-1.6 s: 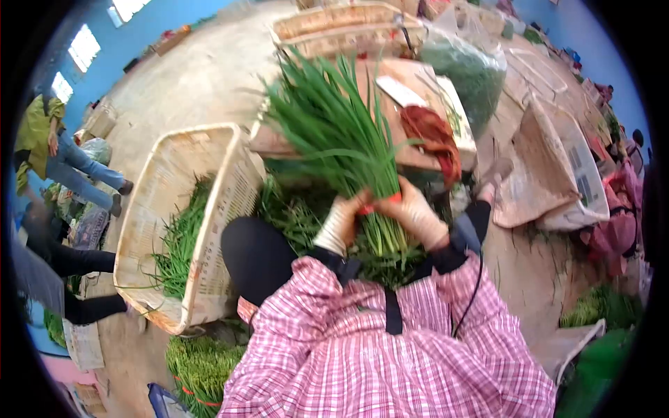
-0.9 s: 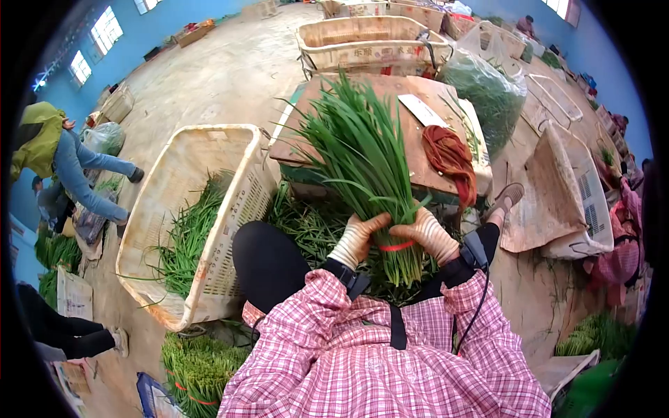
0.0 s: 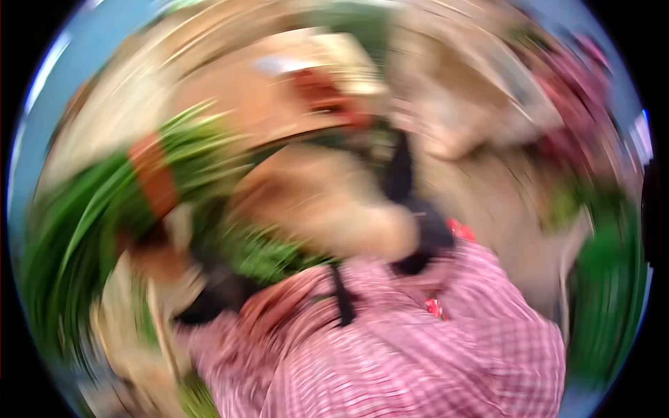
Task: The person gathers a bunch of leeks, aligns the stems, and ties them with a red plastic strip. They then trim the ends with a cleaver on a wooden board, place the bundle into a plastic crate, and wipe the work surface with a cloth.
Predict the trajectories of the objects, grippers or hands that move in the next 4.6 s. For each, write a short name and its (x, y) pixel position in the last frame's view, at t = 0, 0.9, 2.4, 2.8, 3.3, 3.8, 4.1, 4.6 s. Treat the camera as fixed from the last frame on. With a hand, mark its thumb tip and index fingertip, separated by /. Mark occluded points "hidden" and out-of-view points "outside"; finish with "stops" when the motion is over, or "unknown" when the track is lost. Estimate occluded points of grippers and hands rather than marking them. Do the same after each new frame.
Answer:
leek bundle tied with a red band: (117, 199) outside hidden hidden hidden hidden hidden hidden
bunch of red plastic strips: (460, 231) (460, 231) (460, 231) (464, 265) (466, 265) (476, 262) (471, 267) (467, 266)
left hand: (154, 216)/(158, 182) outside (177, 362)/(165, 356) (134, 316)/(132, 306) (152, 260)/(155, 255) (281, 177)/(285, 171) (444, 232)/(450, 220) (473, 248)/(471, 250)
right hand: (233, 215)/(232, 174) (341, 213)/(341, 215) (486, 230)/(485, 231) (449, 295)/(455, 294) (449, 291)/(455, 288) (460, 287)/(461, 285) (456, 292)/(453, 288) (447, 294)/(443, 293)

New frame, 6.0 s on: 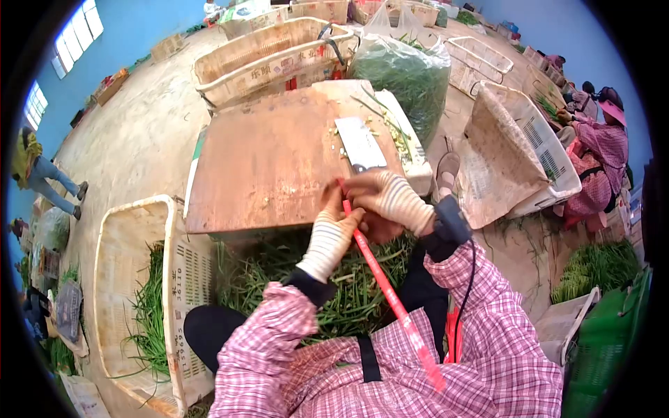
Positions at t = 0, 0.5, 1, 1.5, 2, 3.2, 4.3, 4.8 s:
single red plastic strip: (389, 293) (272, 326) (263, 338) (265, 371) (262, 393) (345, 242) (271, 199) (277, 189)
rust-red cloth: (380, 224) (313, 263) (295, 272) (302, 301) (298, 329) (360, 173) (356, 157) (356, 157)
steel cleaver: (361, 144) (357, 138) (368, 111) (350, 134) (293, 202) (355, 123) stops
left hand: (361, 209)/(348, 185) (286, 253)/(300, 241) (272, 264)/(284, 263) (280, 299)/(290, 291) (278, 328)/(289, 317) (257, 185)/(266, 180) (210, 204)/(219, 194) (205, 190)/(218, 177)
right hand: (359, 196)/(350, 187) (366, 179)/(376, 156) (391, 128)/(392, 120) (383, 157)/(379, 148) (332, 217)/(331, 204) (373, 159)/(372, 108) (333, 160)/(320, 149) (342, 142)/(333, 143)

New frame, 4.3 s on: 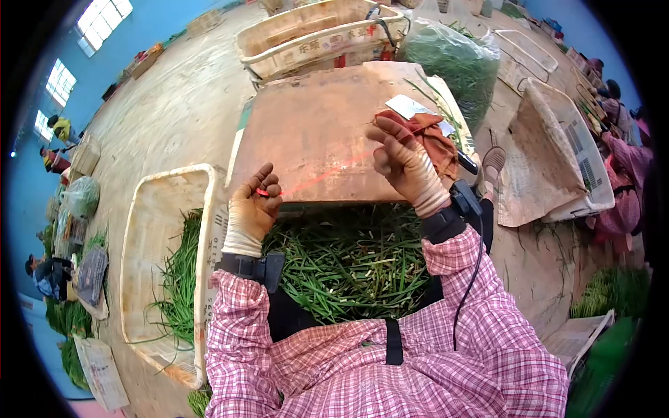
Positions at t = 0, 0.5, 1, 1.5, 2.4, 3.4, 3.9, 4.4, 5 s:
single red plastic strip: (324, 175) (332, 165) (330, 147) (325, 145) stops
cream plastic crate of loose leeks: (175, 272) (175, 272) (175, 272) (175, 272) (175, 272) (175, 272) (175, 272) (177, 279) (181, 257)
left hand: (259, 176)/(268, 166) (255, 160)/(269, 148) (288, 139)/(294, 135) (289, 220)/(301, 215) (286, 319)/(299, 311) (298, 264)/(313, 246) (293, 349)/(307, 340) (145, 273)/(146, 273) (194, 250)/(192, 240)
right hand: (393, 142)/(379, 129) (403, 124)/(392, 124) (375, 133)/(374, 129) (381, 113)/(380, 103) (359, 236)/(352, 226) (375, 255)/(368, 246) (358, 260)/(351, 252) (188, 243)/(183, 239) (188, 248)/(184, 243)

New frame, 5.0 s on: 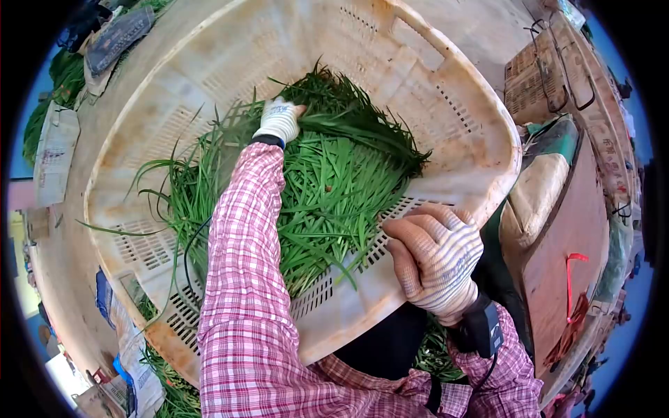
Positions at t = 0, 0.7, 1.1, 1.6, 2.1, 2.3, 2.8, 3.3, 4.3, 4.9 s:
cream plastic crate of loose leeks: (308, 178) (281, 210) (268, 217) (259, 245) (269, 234) (272, 237) (298, 231) (298, 231) (287, 205) (312, 201)
untied bunch of green leeks: hidden (234, 148) (228, 128) (358, 254) (375, 225) (384, 219) (530, 203) (550, 242) (453, 206) (458, 203)
left hand: (294, 127)/(301, 110) (211, 166)/(204, 158) (233, 150)/(233, 156) (299, 237)/(308, 209) (228, 174)/(230, 185) (238, 170)/(232, 169) (374, 212)/(342, 161) (287, 150)/(284, 105) (258, 173)/(256, 164) (264, 150)/(266, 145)
right hand: (391, 243)/(395, 228) (396, 240)/(394, 226) (397, 244)/(394, 220) (367, 267)/(361, 224) (373, 237)/(378, 211) (381, 231)/(387, 204) (544, 157)/(527, 136) (600, 174)/(588, 112) (462, 162)/(454, 155) (467, 162)/(459, 155)

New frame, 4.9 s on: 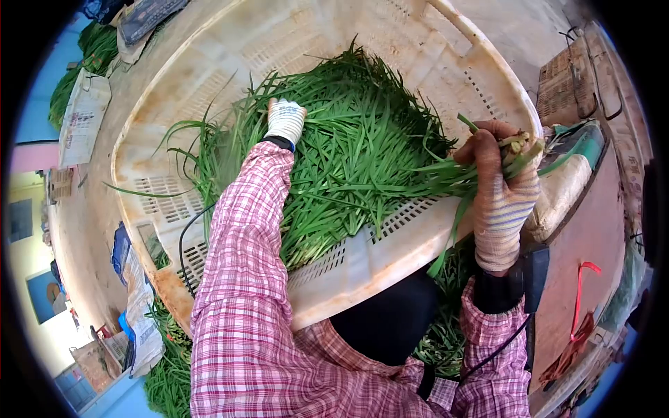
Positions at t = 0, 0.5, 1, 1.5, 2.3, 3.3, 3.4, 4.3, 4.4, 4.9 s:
cream plastic crate of loose leeks: (329, 157) (320, 155) (304, 167) (280, 166) (305, 156) (302, 167) (297, 169) (290, 159) (290, 159) (304, 179)
untied bunch of green leeks: (470, 176) (462, 174) (348, 235) (339, 279) (390, 167) (348, 215) (345, 227) hidden (624, 172) (427, 190)
left hand: (294, 120)/(297, 116) (242, 83)/(246, 91) (303, 154)/(325, 155) (314, 263)/(342, 267) (250, 143)/(231, 136) (288, 179)/(305, 145) (236, 155)/(250, 124) (307, 214)/(321, 179) (288, 201)/(297, 171) (273, 123)/(274, 129)
right hand: (480, 134)/(474, 129) (473, 129)/(470, 121) (352, 250)/(296, 237) (334, 294)/(293, 272) (369, 172)/(360, 139) (355, 189)/(360, 157) (354, 200)/(353, 171) unknown

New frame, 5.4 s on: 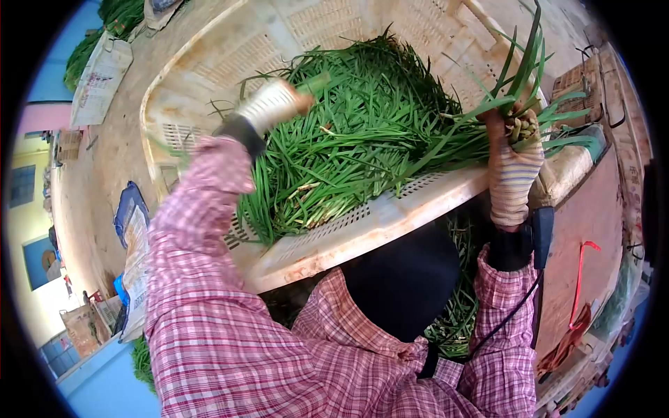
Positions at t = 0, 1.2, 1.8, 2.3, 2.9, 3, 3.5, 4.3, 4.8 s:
cream plastic crate of loose leeks: (340, 131) (335, 148) (346, 126) (353, 99) (318, 113) (318, 113) (352, 107) (329, 113) (336, 124)
untied bunch of green leeks: (465, 141) (454, 171) (467, 185) (461, 158) (440, 155) (441, 153) (440, 147) (427, 151) (424, 158)
left hand: (313, 100)/(299, 109) (379, 118)/(394, 80) (387, 105)/(366, 93) (328, 41)/(323, 45) (426, 117)/(423, 105) (424, 128)/(417, 115) (424, 118)/(419, 109) (252, 101)/(226, 109) (221, 89)/(214, 86)
right hand: (489, 110)/(498, 103) (483, 132)/(467, 120) (522, 154)/(498, 151) (506, 105)/(489, 93) (509, 92)/(484, 72) (505, 95)/(484, 74) (483, 96)/(487, 67) (477, 99)/(471, 92) (464, 102)/(464, 88)

